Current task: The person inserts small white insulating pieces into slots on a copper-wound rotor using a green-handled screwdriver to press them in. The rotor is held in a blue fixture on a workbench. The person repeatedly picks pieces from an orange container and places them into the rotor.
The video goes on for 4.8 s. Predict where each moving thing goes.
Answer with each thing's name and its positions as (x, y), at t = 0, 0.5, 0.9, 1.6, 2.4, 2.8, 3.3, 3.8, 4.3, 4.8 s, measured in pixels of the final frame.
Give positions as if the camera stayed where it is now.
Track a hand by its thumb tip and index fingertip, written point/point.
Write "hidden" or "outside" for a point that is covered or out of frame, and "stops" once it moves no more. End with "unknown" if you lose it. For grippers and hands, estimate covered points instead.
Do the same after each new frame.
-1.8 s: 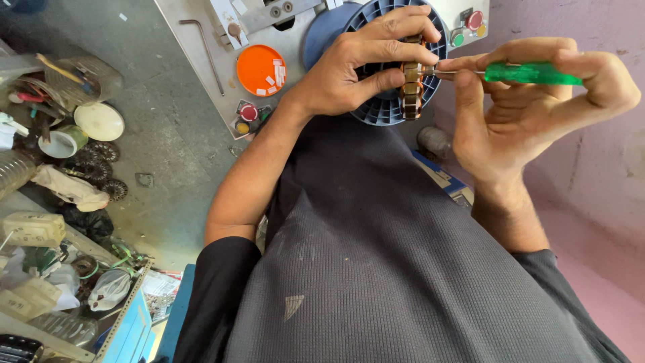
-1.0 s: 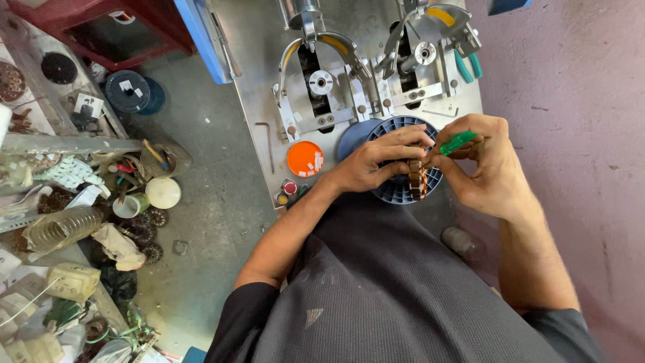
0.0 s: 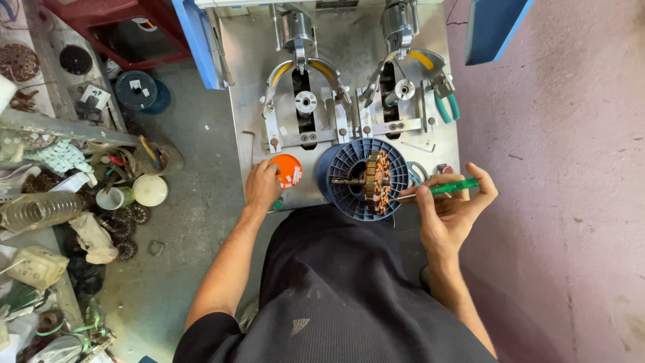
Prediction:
green-handled screwdriver: (441, 189) (406, 177) (402, 181) (424, 186) (422, 189) (442, 198) (443, 207) (403, 217) (411, 221) (422, 223)
small white insulating piece: hidden hidden hidden hidden hidden hidden hidden (368, 203) (383, 202) (399, 196)
left hand: (276, 178)/(278, 171) (283, 186)/(276, 179) (289, 187)/(284, 186) (294, 185)/(296, 180) (300, 184)/(306, 180) (297, 188)/(306, 178) (300, 173)/(303, 169) (359, 207)/(366, 190) (377, 200)/(381, 194) (381, 194)/(385, 179)
right hand: (422, 189)/(466, 169) (389, 169)/(401, 171) (394, 167)/(391, 169) (419, 172)/(416, 174) (419, 173)/(414, 176) (441, 183)/(436, 183) (436, 193)/(436, 193) (373, 208)/(379, 192) (390, 203)/(394, 197) (403, 199)/(410, 194)

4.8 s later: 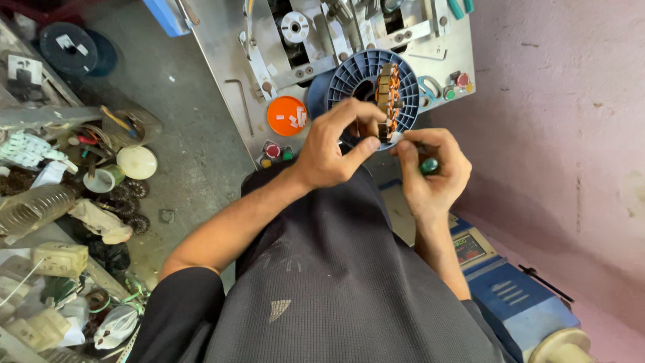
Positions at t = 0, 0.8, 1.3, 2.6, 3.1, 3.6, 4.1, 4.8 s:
green-handled screwdriver: (428, 165) (407, 145) (403, 143) (439, 95) (444, 95) (459, 123) (417, 154) (439, 129)
small white insulating piece: (397, 137) (391, 108) (389, 109) (392, 117) hidden hidden hidden hidden
left hand: (374, 141)/(375, 121) (378, 113)/(390, 89) (377, 114)/(390, 89) (378, 128)/(394, 87) (382, 99)/(398, 74) (394, 142)/(400, 83) (390, 109)/(403, 87) (393, 116)/(405, 93)
right hand: (402, 139)/(410, 133) (394, 113)/(400, 112) (391, 113)/(394, 111) (397, 114)/(404, 105) (429, 98)/(458, 61) (434, 114)/(508, 118) (408, 135)/(426, 151) (421, 115)/(450, 133)

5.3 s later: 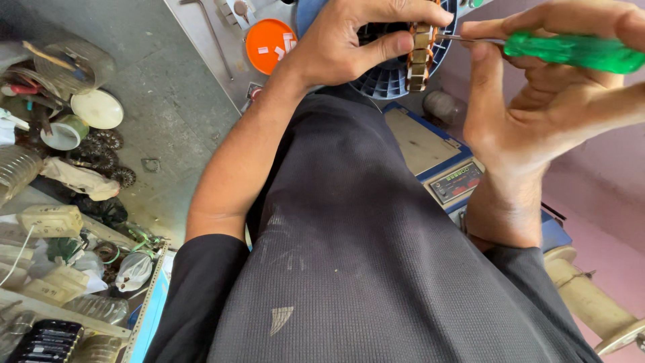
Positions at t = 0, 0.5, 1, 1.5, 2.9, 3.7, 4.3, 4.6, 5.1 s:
green-handled screwdriver: (539, 46) (536, 10) (497, 25) outside (437, 84) (443, 100) (475, 84) (467, 82) (447, 73)
copper-wound rotor: (421, 48) (419, 50) (422, 45) (441, 20) (441, 20) (441, 20) (421, 36) (412, 34) (403, 14)
small white insulating piece: hidden hidden hidden hidden (388, 69) (405, 98) (434, 44) (430, 42) (421, 33)
left hand: (417, 42)/(437, 19) (419, 53)/(441, 28) (418, 44)/(439, 20) (283, 35)/(276, 20) (375, 62)/(381, 50) (397, 92)/(405, 95) (391, 51)/outside (404, 56)/(431, 10) (403, 44)/outside
right hand: (491, 37)/(565, 44) (497, 15)/outside (494, 16)/outside (572, 32)/outside (391, 76)/(400, 60) (414, 88)/(422, 83) (435, 55)/(454, 49) (434, 49)/(448, 42) (426, 44)/(433, 33)

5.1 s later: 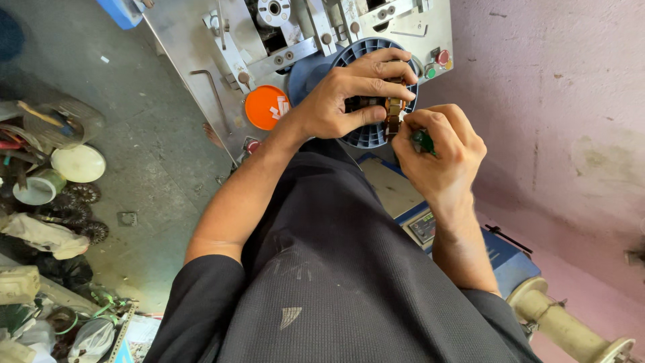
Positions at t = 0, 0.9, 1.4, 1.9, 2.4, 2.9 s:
green-handled screwdriver: (422, 141) (416, 138) (446, 113) (448, 104) (447, 101) (434, 114)
copper-wound rotor: (394, 108) (392, 111) (394, 118) (393, 122) (397, 123) (402, 112)
left hand: (389, 120)/(410, 95) (394, 120)/(413, 98) (396, 120)/(417, 94) (390, 137)/(413, 95) (391, 137)/(415, 95) (382, 94)/(416, 82)
right hand: (406, 121)/(411, 116) (404, 127)/(411, 121) (412, 121)/(419, 107) (410, 120)/(416, 108) (406, 113)/(417, 109) (415, 98)/(423, 93)

